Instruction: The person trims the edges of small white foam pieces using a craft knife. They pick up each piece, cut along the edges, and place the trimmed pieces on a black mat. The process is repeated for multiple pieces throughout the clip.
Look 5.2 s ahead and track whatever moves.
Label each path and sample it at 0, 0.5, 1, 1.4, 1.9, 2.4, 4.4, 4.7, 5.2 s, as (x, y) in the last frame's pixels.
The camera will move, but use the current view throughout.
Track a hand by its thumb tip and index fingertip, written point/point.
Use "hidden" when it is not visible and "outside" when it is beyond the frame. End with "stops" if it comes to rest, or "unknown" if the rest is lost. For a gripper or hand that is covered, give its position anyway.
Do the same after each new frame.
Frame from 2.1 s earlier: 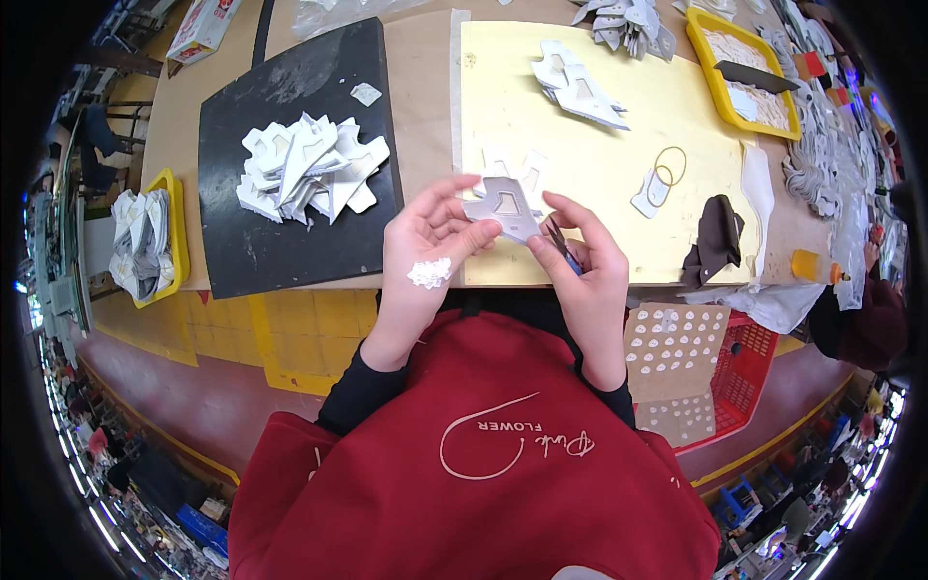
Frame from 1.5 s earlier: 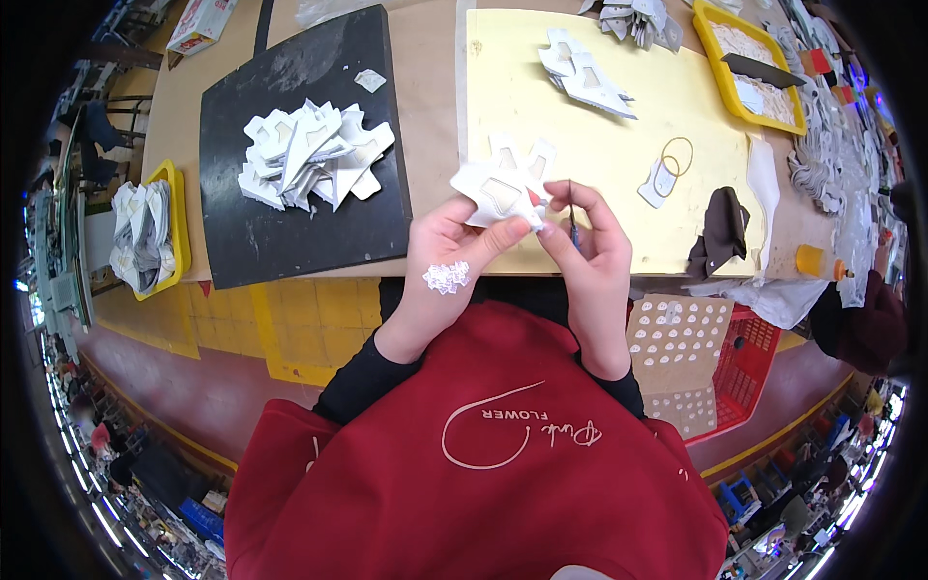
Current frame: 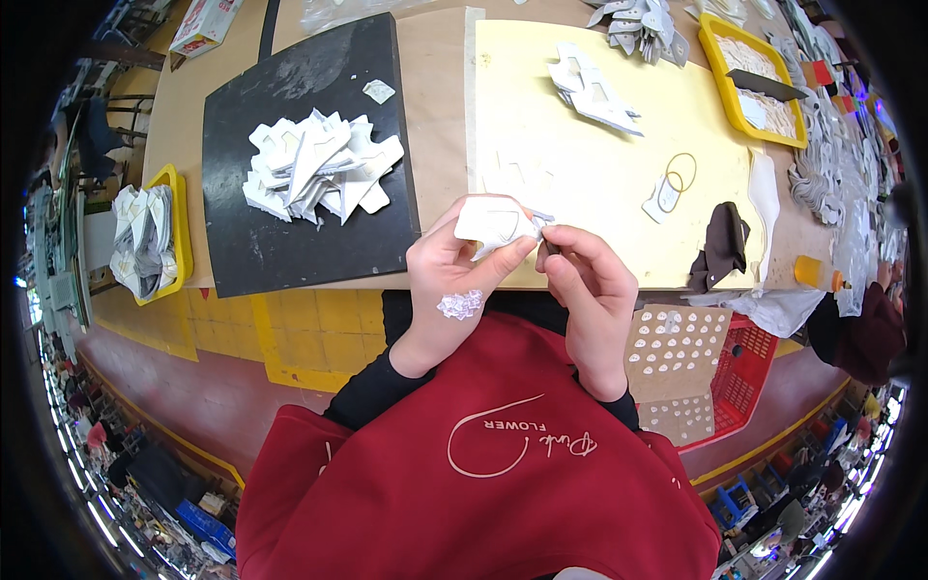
thread snips with blue handle: (550, 246) (552, 241) (547, 234) (550, 253) (562, 251) (534, 252) (547, 263) (543, 257) (494, 274)
white foam piece with window: (496, 223) (501, 232) (498, 229) (499, 224) (507, 190) (303, 150) stops
white foam piece with window: (502, 170) (502, 170) (502, 170) (502, 170) (502, 170) (502, 170) (486, 247) (485, 241) (501, 187)
left hand: (527, 242)/(521, 216) (530, 246)/(518, 213) (525, 240)/(512, 211) (525, 242)/(519, 216) (507, 213)/(505, 189) (322, 167)/(311, 164) (521, 262)/(517, 236) (521, 253)/(518, 228) (499, 204)/(485, 187)
right hand: (543, 266)/(541, 226) (549, 257)/(549, 222) (539, 263)/(537, 229) (546, 267)/(537, 218) (554, 268)/(546, 238) (513, 260)/(509, 195) (541, 280)/(532, 241) (545, 273)/(528, 239) (513, 295)/(471, 270)

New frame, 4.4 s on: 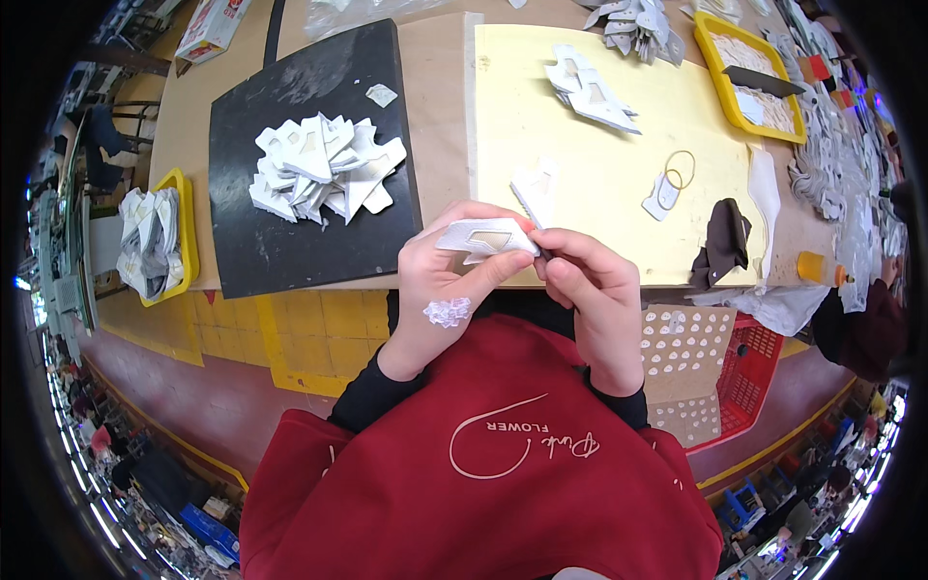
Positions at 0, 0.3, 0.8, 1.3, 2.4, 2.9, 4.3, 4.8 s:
thread snips with blue handle: (547, 254) (542, 248) (495, 265) (556, 191) (583, 221) (560, 244) (494, 254) (612, 116)
white foam piece with window: (486, 238) (485, 232) (501, 181) (298, 141) (298, 141) (298, 141) (298, 141) hidden
white foam piece with window: (535, 190) (535, 190) (535, 190) (526, 202) (512, 204) (490, 202) (510, 177) (302, 155)
left hand: (521, 253)/(517, 228) (520, 244)/(518, 220) (499, 197)/(486, 182) (307, 158)/(268, 125) (533, 242)/(540, 202) (521, 227)/(520, 203) (499, 200)/(491, 190) (279, 161)/(256, 171)
right hand: (540, 270)/(531, 232) (545, 264)/(528, 230) (514, 287)/(472, 261) (543, 194)/(550, 163) (545, 228)/(555, 208) (538, 241)/(538, 200) (507, 278)/(482, 246) (593, 117)/(608, 97)

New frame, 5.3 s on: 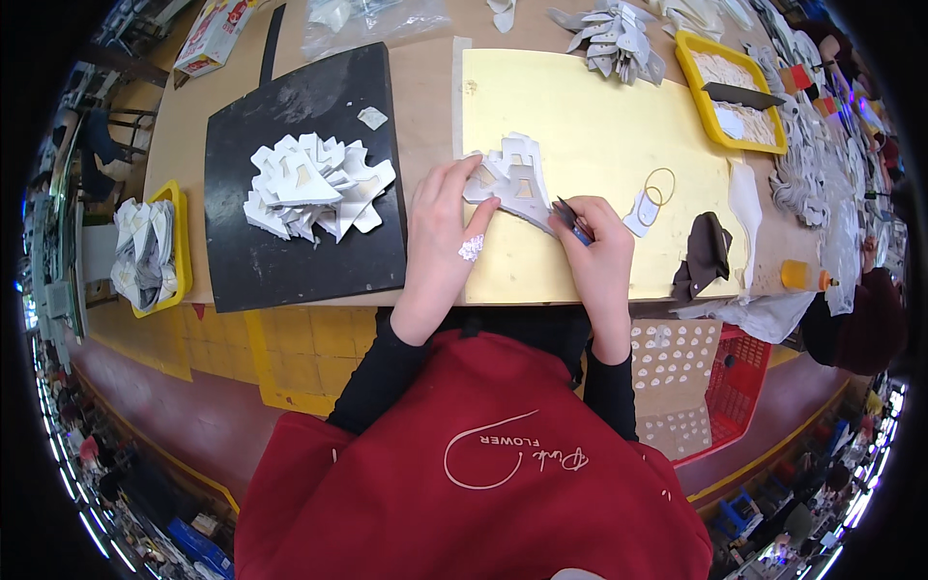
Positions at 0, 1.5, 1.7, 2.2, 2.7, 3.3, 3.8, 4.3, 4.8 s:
thread snips with blue handle: (571, 222) (538, 269) (532, 268) (549, 268) (495, 286) (561, 282) (603, 259) (556, 252) (529, 264)
white foam piece with window: (493, 183) (470, 242) (471, 246) (477, 228) (393, 169) (308, 165) stops
white foam piece with window: hidden (485, 181) (485, 181) (485, 181) (485, 181) (495, 188) (528, 246) (482, 222) (492, 234)
left hand: (492, 201)/(474, 159) (504, 257)/(499, 230) (505, 259)/(503, 233) (489, 235)/(490, 211) (383, 182)/(366, 170) (499, 206)/(477, 154) (521, 274)/(529, 239) (494, 250)/(501, 226) (506, 261)/(504, 250)
right hand: (557, 221)/(564, 202) (522, 271)/(520, 234) (521, 274)/(517, 242) (551, 265)/(532, 238) (496, 300)/(479, 258) (543, 286)/(545, 244) (567, 259)/(569, 260) (539, 263)/(548, 220) (528, 270)/(523, 231)

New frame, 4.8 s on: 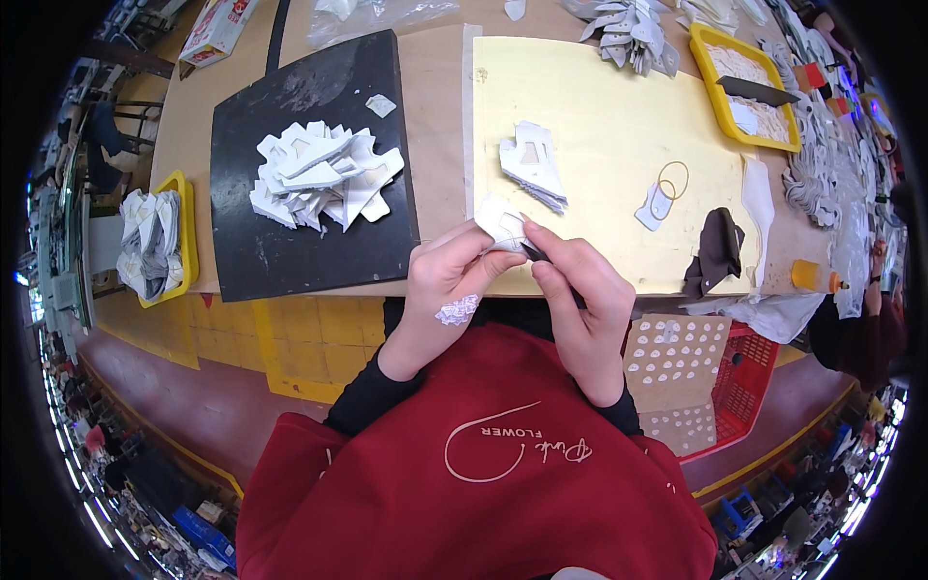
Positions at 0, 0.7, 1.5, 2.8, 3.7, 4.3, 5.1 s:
thread snips with blue handle: (539, 257) (550, 250) (531, 244) (555, 241) (594, 271) (562, 251) (570, 260)
white foam piece with window: (315, 152) (315, 152) (315, 152) (347, 175) (490, 235) (462, 213) (335, 176)
left hand: (515, 253)/(514, 241) (472, 219)/(466, 191) (483, 238)/(501, 215) (307, 167)/(298, 153) (457, 212)/(458, 184) (411, 191)/(413, 169) (519, 250)/(516, 225)
right hand: (538, 262)/(534, 223) (539, 245)/(546, 230) (524, 244)/(529, 236) (540, 244)/(548, 221) (546, 270)/(549, 282) (534, 254)/(534, 239) (538, 256)/(543, 233)

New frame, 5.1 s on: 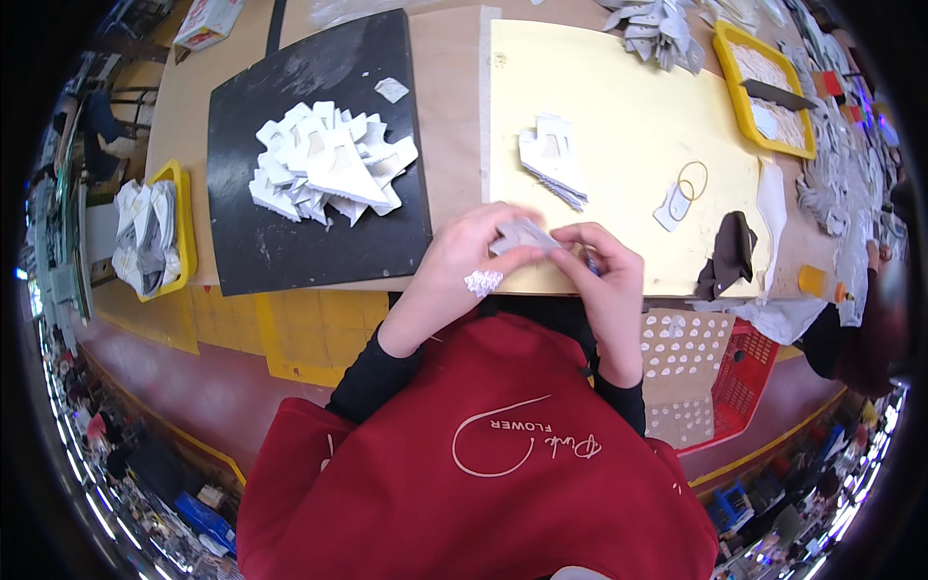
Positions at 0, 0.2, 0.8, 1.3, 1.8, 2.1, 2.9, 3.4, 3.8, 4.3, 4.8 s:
thread snips with blue handle: (587, 260) (609, 251) (588, 243) (559, 256) (561, 244) (540, 249) (552, 265) (593, 231) (627, 203) (589, 184) (608, 212)
white foam piece with window: (523, 238) (533, 257) (491, 217) (498, 226) (503, 230) (487, 233) (473, 189) (496, 148) (393, 128) (304, 151) (304, 151)
left hand: (536, 248)/(534, 221) (556, 280)/(558, 263) (512, 231)/(520, 210) (532, 245)/(526, 216) (529, 244)/(530, 213) (505, 248)/(505, 223) (470, 190)/(472, 171) (479, 162)/(472, 140) (380, 155)/(366, 127) (243, 169)/(242, 161) (542, 216)/(532, 160)
right hand: (555, 254)/(561, 231) (576, 258)/(574, 245) (556, 249)/(570, 195) (547, 262)/(547, 229) (558, 253)/(551, 222) (543, 266)/(538, 228) (543, 230)/(514, 202) (504, 266)/(480, 232) (607, 218)/(613, 171) (571, 186)/(583, 162) (589, 199)/(598, 189)

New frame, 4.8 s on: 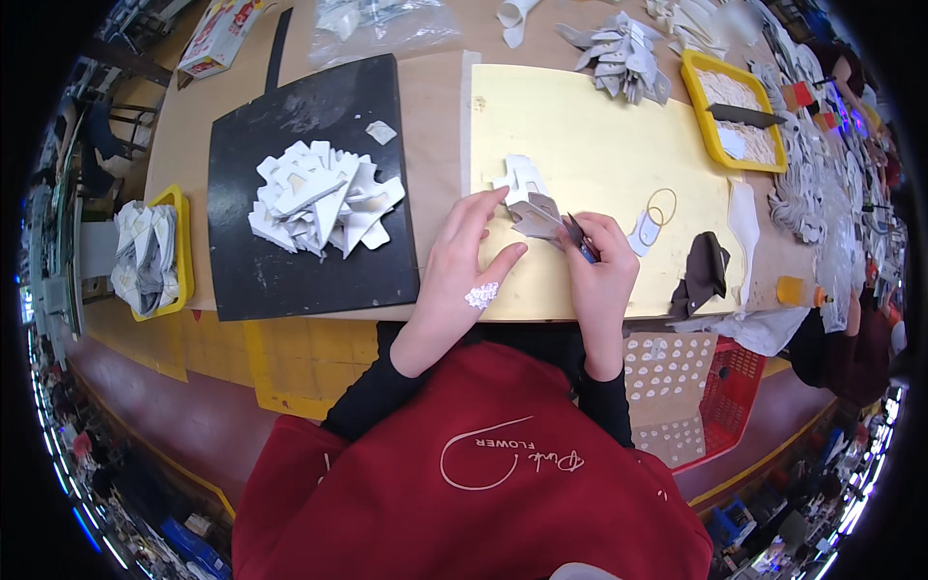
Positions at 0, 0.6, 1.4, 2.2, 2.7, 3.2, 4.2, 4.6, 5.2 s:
thread snips with blue handle: (581, 241) (626, 268) (569, 279) (554, 273) (551, 278) (565, 271) (551, 274) (571, 265) (595, 254)
white foam piece with window: (538, 216) (560, 240) (499, 247) (502, 253) (503, 252) (507, 252) (505, 248) (504, 214) (284, 182)
left hand: (518, 247)/(508, 195) (546, 277)/(541, 228) (531, 276)/(528, 250) (534, 274)/(532, 255) (534, 273)/(531, 253) (540, 276)/(536, 255) (532, 273)/(530, 248) (507, 238)/(499, 220) (271, 189)/(265, 193)
right hand: (563, 229)/(571, 219) (581, 265)/(591, 257) (550, 287)/(553, 243) (545, 281)/(542, 254) (546, 287)/(544, 258) (548, 287)/(547, 264) (549, 286)/(543, 254) (541, 313)/(532, 286) (571, 256)/(593, 219)

